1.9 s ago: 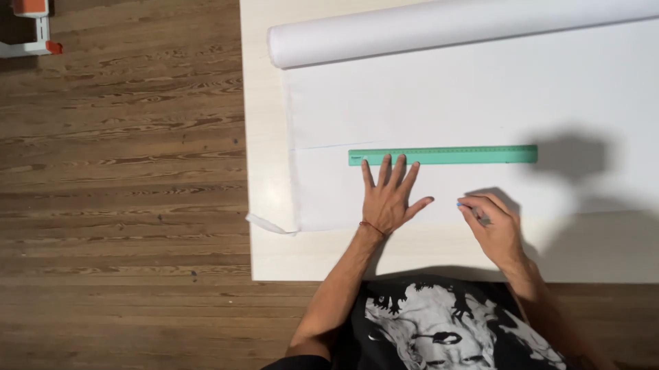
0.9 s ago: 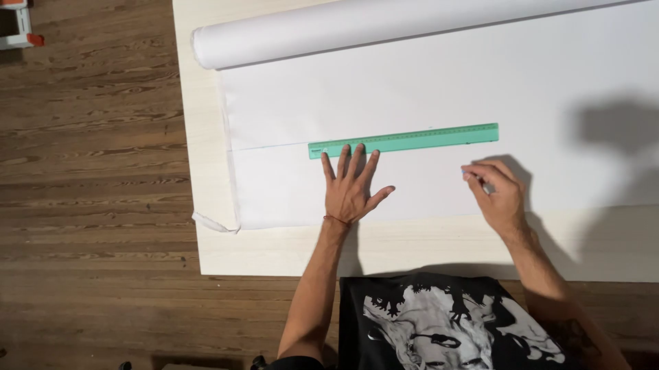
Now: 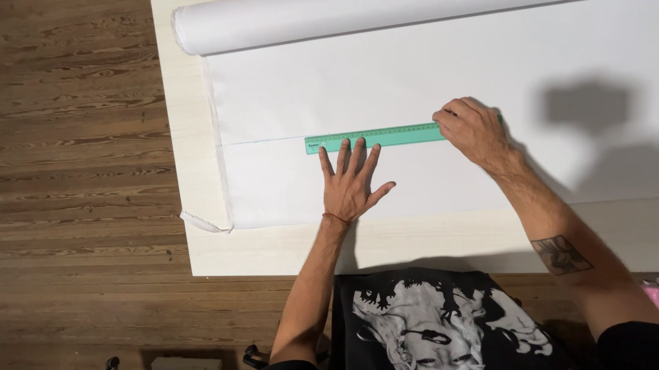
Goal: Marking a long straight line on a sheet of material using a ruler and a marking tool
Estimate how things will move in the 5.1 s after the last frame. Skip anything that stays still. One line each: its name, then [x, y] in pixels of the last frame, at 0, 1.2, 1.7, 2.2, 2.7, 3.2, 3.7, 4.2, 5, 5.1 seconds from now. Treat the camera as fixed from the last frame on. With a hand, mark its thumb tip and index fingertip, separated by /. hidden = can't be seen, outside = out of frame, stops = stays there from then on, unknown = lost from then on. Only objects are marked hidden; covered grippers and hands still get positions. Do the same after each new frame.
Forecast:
green straight ruler: [403, 135] [407, 141] [508, 133] [534, 122] [527, 121] [529, 121] [527, 124] [529, 122] [560, 141] [584, 142]
small blue tailor's chalk: hidden hidden [512, 210] [649, 189] [626, 186] [570, 153] hidden hidden outside outside
left hand: [395, 184]/[380, 146] [395, 187]/[384, 150] [494, 185]/[478, 144] [519, 178]/[502, 134] [516, 180]/[499, 135] [516, 179]/[499, 134] [513, 179]/[495, 140] [515, 175]/[497, 136] [541, 193]/[528, 145] [559, 195]/[549, 152]
right hand: [441, 116]/[445, 121] [366, 215]/[362, 207] [511, 214]/[511, 210] [648, 191]/[650, 187] [629, 189]/[629, 185] [563, 157]/[566, 152] [432, 120]/[432, 120] [464, 116]/[463, 123] outside outside

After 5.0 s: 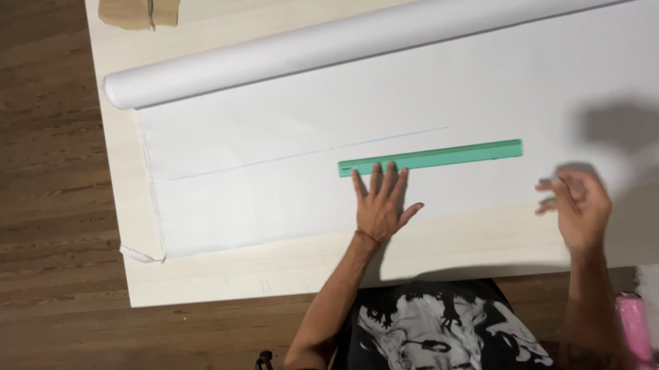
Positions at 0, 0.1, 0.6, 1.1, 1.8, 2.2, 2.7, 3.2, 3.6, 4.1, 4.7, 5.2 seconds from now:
green straight ruler: [430, 158] [451, 157] [541, 128] [547, 122] [548, 121] [545, 121] [536, 124] [535, 123] [541, 121] [572, 135] outside outside
small blue tailor's chalk: [555, 180] [574, 200] outside outside outside outside hidden hidden hidden outside outside outside
left hand: [424, 205]/[405, 164] [441, 205]/[425, 168] [534, 180]/[511, 140] [540, 179]/[520, 137] [541, 178]/[519, 136] [539, 178]/[517, 135] [531, 180]/[510, 140] [531, 179]/[508, 141] [538, 175]/[514, 134] [563, 188]/[541, 146] outside outside
right hand: [552, 180]/[556, 171] [574, 201]/[578, 198] outside outside outside [658, 139]/outside [446, 130]/[444, 130] [444, 131]/[445, 134] [588, 103]/[586, 108] outside outside outside

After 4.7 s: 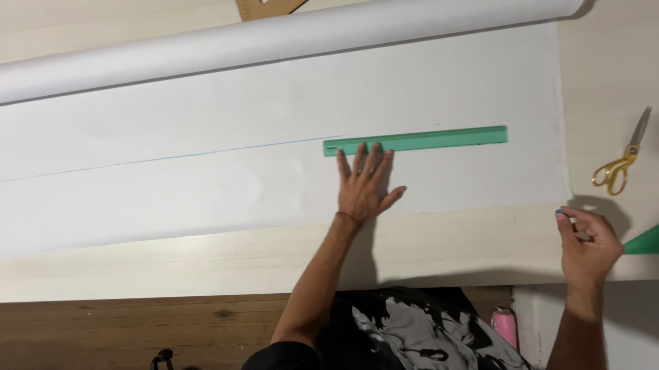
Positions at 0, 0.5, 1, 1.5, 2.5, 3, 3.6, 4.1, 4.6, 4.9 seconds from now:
green straight ruler: [415, 141] [421, 134] [421, 133] [420, 135] [440, 141] [514, 125] [516, 122] [514, 122] stops
small blue tailor's chalk: [559, 212] [555, 178] [473, 140] [502, 134] [561, 121] outside [617, 114] [523, 105] [553, 102] [571, 100]
left hand: [405, 190]/[390, 150] [412, 186]/[395, 145] [412, 186]/[395, 144] [408, 190]/[393, 151] [430, 192]/[413, 150] [502, 181]/[484, 136] [504, 177]/[486, 133] [504, 179]/[486, 134] [499, 181]/[480, 140] [500, 180]/[480, 139]
right hand: [560, 212]/[565, 207] [556, 180]/[561, 174] [471, 143]/[472, 136] [338, 135]/[342, 139] [562, 123]/[564, 118] outside [621, 114]/[622, 108] [523, 107]/[522, 102] [440, 124]/[444, 127] [441, 128]/[447, 128]

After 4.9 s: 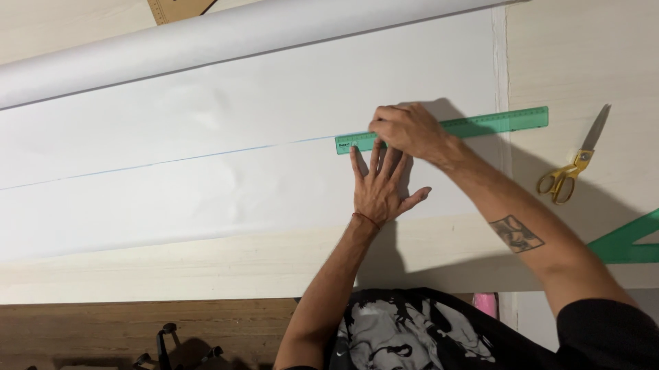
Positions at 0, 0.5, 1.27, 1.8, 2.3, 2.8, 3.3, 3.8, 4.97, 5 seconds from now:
green straight ruler: [442, 131] [441, 135] [360, 210] [420, 179] [437, 179] [446, 174] [453, 161] [447, 162] [429, 170] [429, 170]
small blue tailor's chalk: [506, 104] [542, 99] [447, 219] [482, 210] [488, 203] hidden hidden hidden [477, 235] [477, 237]
gold-handled scissors: [581, 161] [581, 161] [581, 161] [581, 161] [581, 161] [582, 162] [603, 147] stops
left hand: [430, 192]/[411, 148] [432, 193]/[411, 146] [347, 234]/[331, 209] [410, 222]/[396, 186] [422, 229]/[413, 193] [430, 226]/[422, 189] [438, 213]/[428, 177] [426, 212]/[419, 178] [347, 239]/[336, 209] [348, 239]/[337, 209]
right hand: [378, 132]/[383, 132] [545, 102]/[542, 97] [453, 225]/[447, 215] [480, 210]/[477, 206] [487, 202]/[485, 199] [509, 194]/[506, 189] [526, 178]/[524, 174] [509, 177]/[506, 174] [480, 235]/[483, 228] [481, 235]/[483, 229]

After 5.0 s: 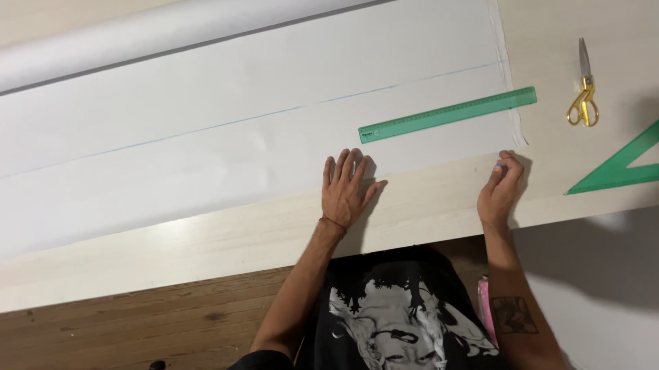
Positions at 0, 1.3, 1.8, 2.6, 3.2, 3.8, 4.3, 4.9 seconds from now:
green straight ruler: [447, 115] [453, 107] [456, 106] [458, 105] [455, 104] stops
small blue tailor's chalk: [498, 166] hidden hidden hidden [440, 94] [433, 101] stops
left hand: [382, 183]/[368, 156] [437, 149]/[417, 120] [437, 150]/[422, 120] [439, 150]/[422, 121] [444, 148]/[419, 118] stops
right hand: [502, 164]/[503, 158] [515, 114]/[513, 114] [518, 112]/[515, 113] [525, 98]/[523, 95] [440, 95]/[438, 91] [431, 99]/[431, 100] stops

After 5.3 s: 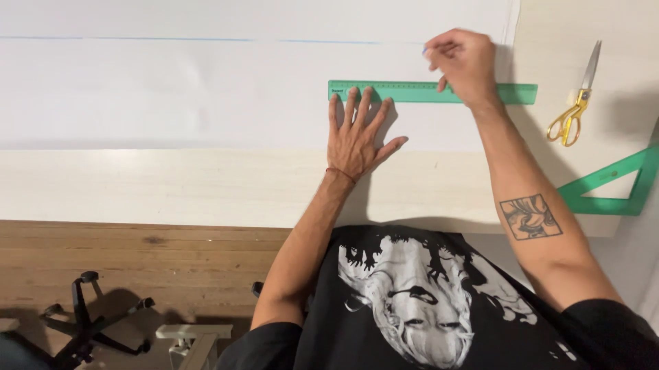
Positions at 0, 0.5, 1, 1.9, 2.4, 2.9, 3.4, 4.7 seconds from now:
small blue tailor's chalk: [425, 51] [438, 58] [418, 77] [416, 77] [418, 76] [390, 48] [333, 77] hidden
right hand: [427, 50]/[427, 47] [439, 57]/[436, 55] [418, 74]/[415, 75] [418, 73]/[415, 76] [418, 74]/[416, 74] [391, 51]/[388, 46] [336, 71]/[335, 76] [342, 70]/[339, 69]

